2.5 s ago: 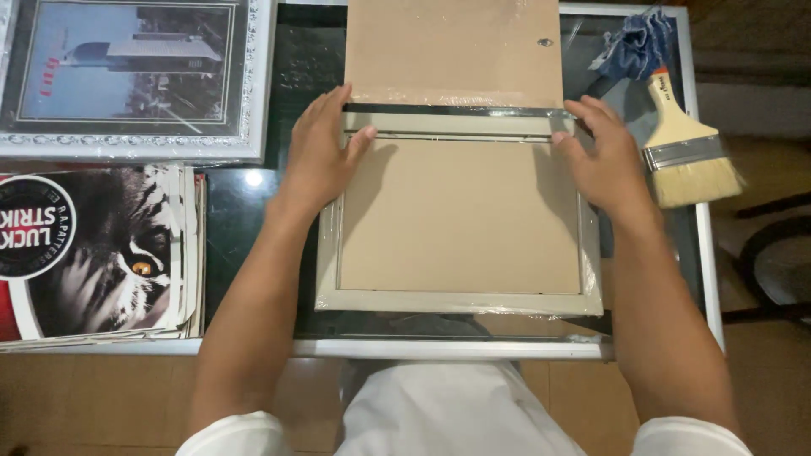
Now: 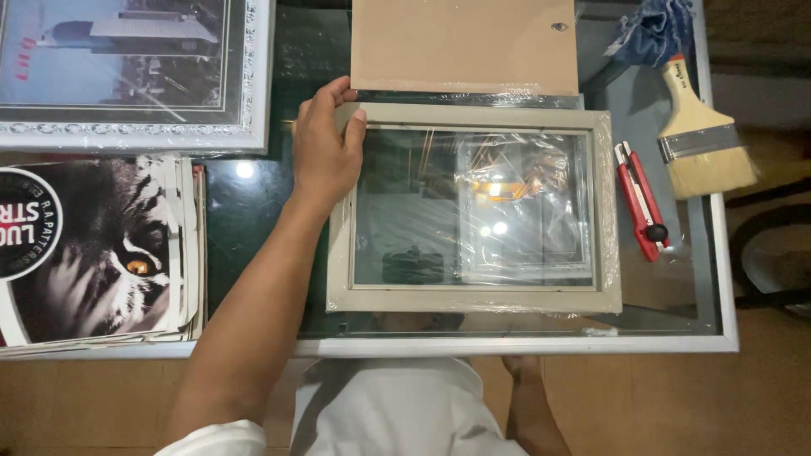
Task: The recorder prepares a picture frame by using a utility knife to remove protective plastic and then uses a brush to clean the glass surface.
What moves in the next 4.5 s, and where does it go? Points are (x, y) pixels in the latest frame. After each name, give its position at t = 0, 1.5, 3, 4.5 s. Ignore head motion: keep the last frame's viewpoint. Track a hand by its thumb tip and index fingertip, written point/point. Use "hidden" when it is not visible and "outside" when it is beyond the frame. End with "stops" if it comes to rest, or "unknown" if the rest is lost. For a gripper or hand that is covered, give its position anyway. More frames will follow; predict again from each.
wide paintbrush with orange-tipped handle: (696, 130) (696, 130) (463, 153) (427, 222)
left hand: (358, 117)/(347, 84) (336, 119)/(333, 86) (347, 114)/(348, 113) (352, 117)/(348, 112)
right hand: (532, 321)/(517, 321) (787, 176)/outside (445, 136)/(455, 102) (439, 225)/(433, 202)

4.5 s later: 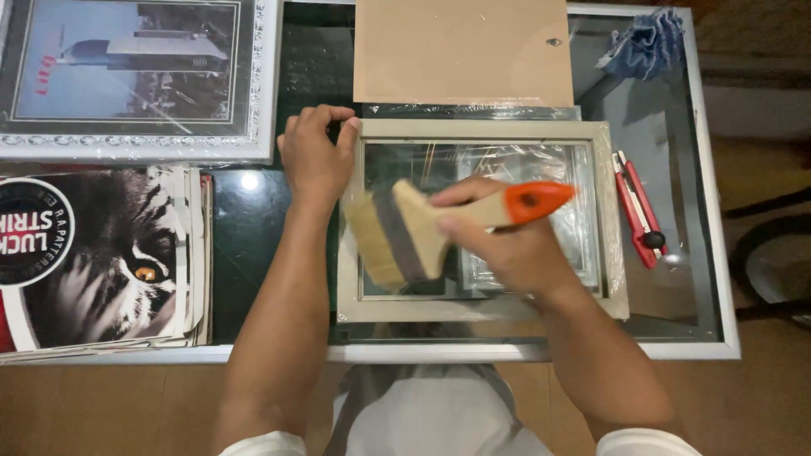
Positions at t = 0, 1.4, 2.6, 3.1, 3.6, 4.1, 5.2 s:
wide paintbrush with orange-tipped handle: (431, 225) (481, 159) (478, 189) (507, 338) (464, 289) (510, 216) (603, 164)
right hand: (443, 229)/(436, 207) (504, 161)/(508, 137) (500, 234)/(497, 200) (595, 370)/(543, 357) (485, 354)/(483, 330) (503, 266)/(500, 248) (633, 225)/(643, 182)

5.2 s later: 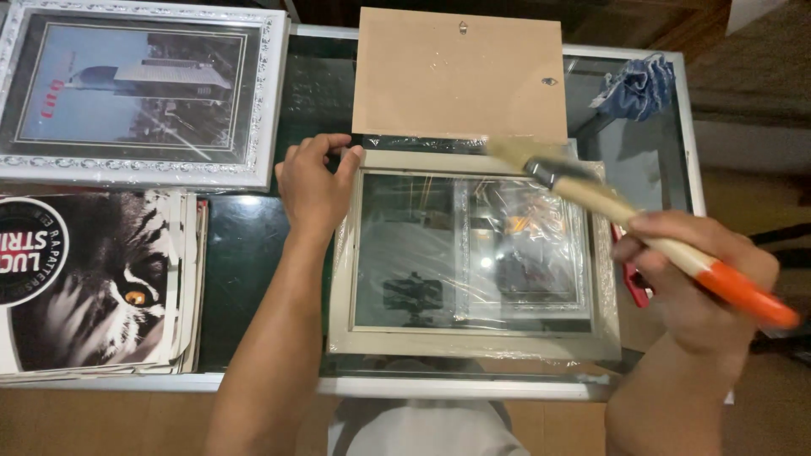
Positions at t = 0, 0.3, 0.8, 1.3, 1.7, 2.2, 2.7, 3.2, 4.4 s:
wide paintbrush with orange-tipped handle: (602, 203) (560, 325) (557, 204) (547, 179) (488, 377) (408, 275) (487, 290) (485, 224) (685, 196)
right hand: (632, 263)/(641, 221) (568, 376)/(565, 353) (560, 239)/(566, 212) (560, 247)/(585, 212) (546, 379)/(509, 376) (444, 345)/(424, 308) (526, 317)/(514, 305) (521, 266)/(521, 235) (742, 193)/(738, 189)

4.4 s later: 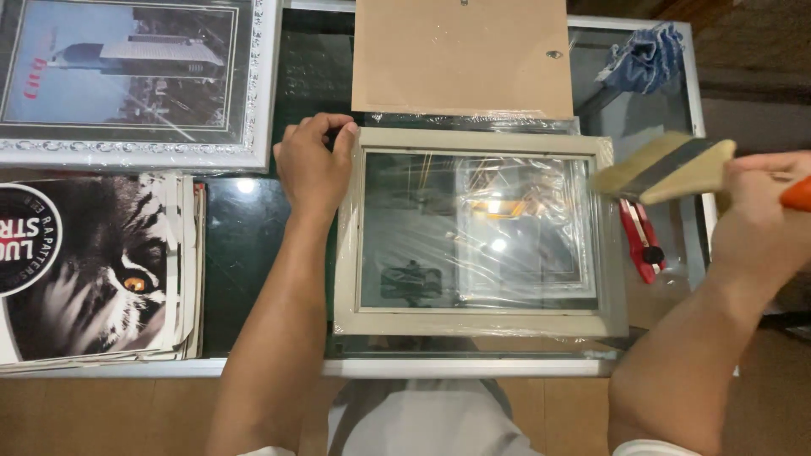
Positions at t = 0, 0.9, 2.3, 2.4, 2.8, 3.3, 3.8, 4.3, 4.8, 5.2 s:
wide paintbrush with orange-tipped handle: (691, 174) (679, 137) (700, 168) (643, 264) (715, 138) (491, 251) (455, 327) (431, 257) (610, 188) (547, 157)
right hand: (749, 169)/(745, 165) (712, 170)/(721, 158) (780, 181)/(773, 172) (720, 244)/(696, 240) (789, 145)/(769, 147) (540, 256)/(533, 237) (484, 308)/(474, 301) (478, 265)/(457, 243) (678, 191)/(665, 168) (603, 204)/(603, 170)

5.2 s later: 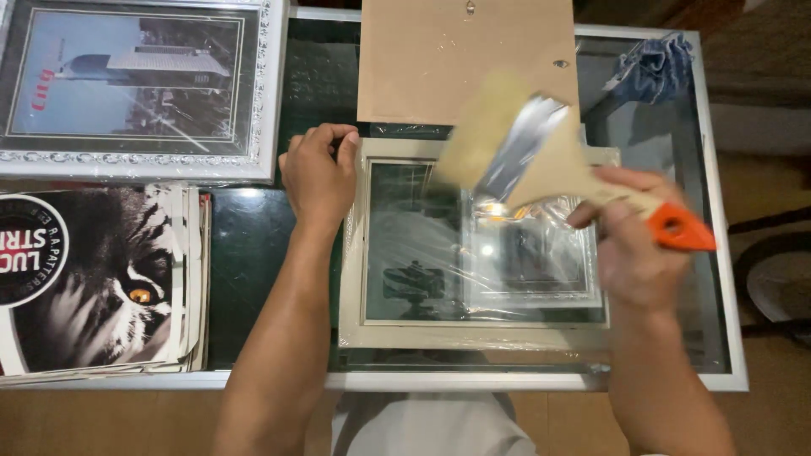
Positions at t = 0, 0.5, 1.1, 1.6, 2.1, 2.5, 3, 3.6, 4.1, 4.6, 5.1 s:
wide paintbrush with orange-tipped handle: (553, 165) (658, 164) (512, 249) (568, 293) (694, 174) (595, 209) (491, 313) (483, 318) (543, 146) (494, 383) (454, 226)
right hand: (609, 212)/(609, 177) (732, 175)/(724, 165) (568, 243)/(553, 227) (631, 272)/(606, 268) outside/(781, 177) (669, 189)/(654, 183) (531, 285)/(512, 282) (536, 293)/(518, 279) (534, 228)/(535, 203) (578, 391)/(547, 376) (479, 283)/(467, 265)

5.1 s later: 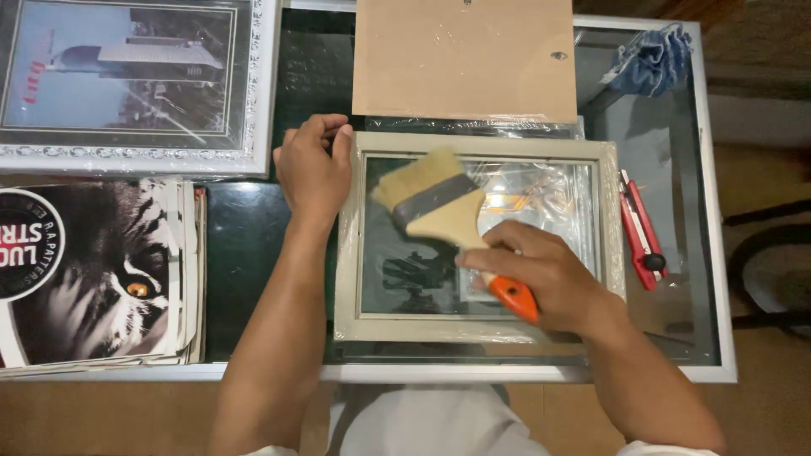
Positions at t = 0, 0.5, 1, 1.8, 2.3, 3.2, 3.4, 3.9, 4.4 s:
wide paintbrush with orange-tipped handle: (449, 220) (494, 201) (515, 269) (527, 218) (556, 181) (556, 288) (586, 313) (619, 341) (602, 274)
right hand: (474, 278)/(462, 259) (534, 291)/(528, 250) (594, 311)/(585, 289) (527, 280)/(527, 256) (569, 240)/(580, 214) (576, 353)/(574, 329) (654, 343)/(634, 319) (674, 393)/(653, 371) (627, 344)/(619, 302)

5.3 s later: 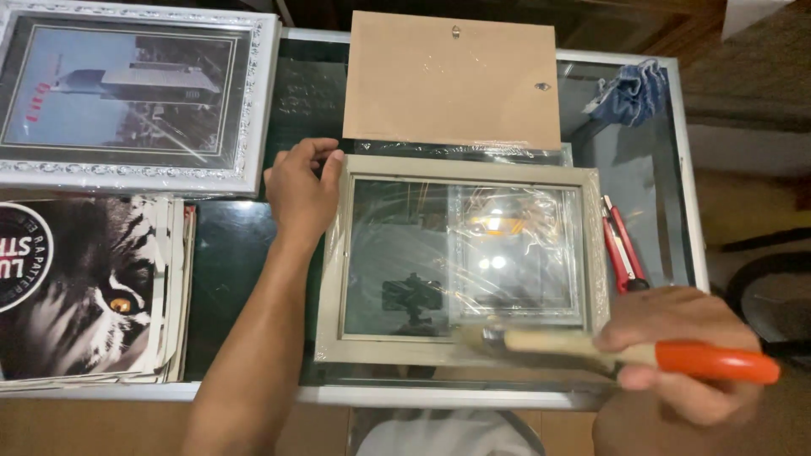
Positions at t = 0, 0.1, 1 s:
wide paintbrush with orange-tipped handle: (564, 345) (548, 255) (455, 285)
right hand: (627, 383)/(613, 356) (606, 320)/(608, 277) (467, 374)/(463, 331)

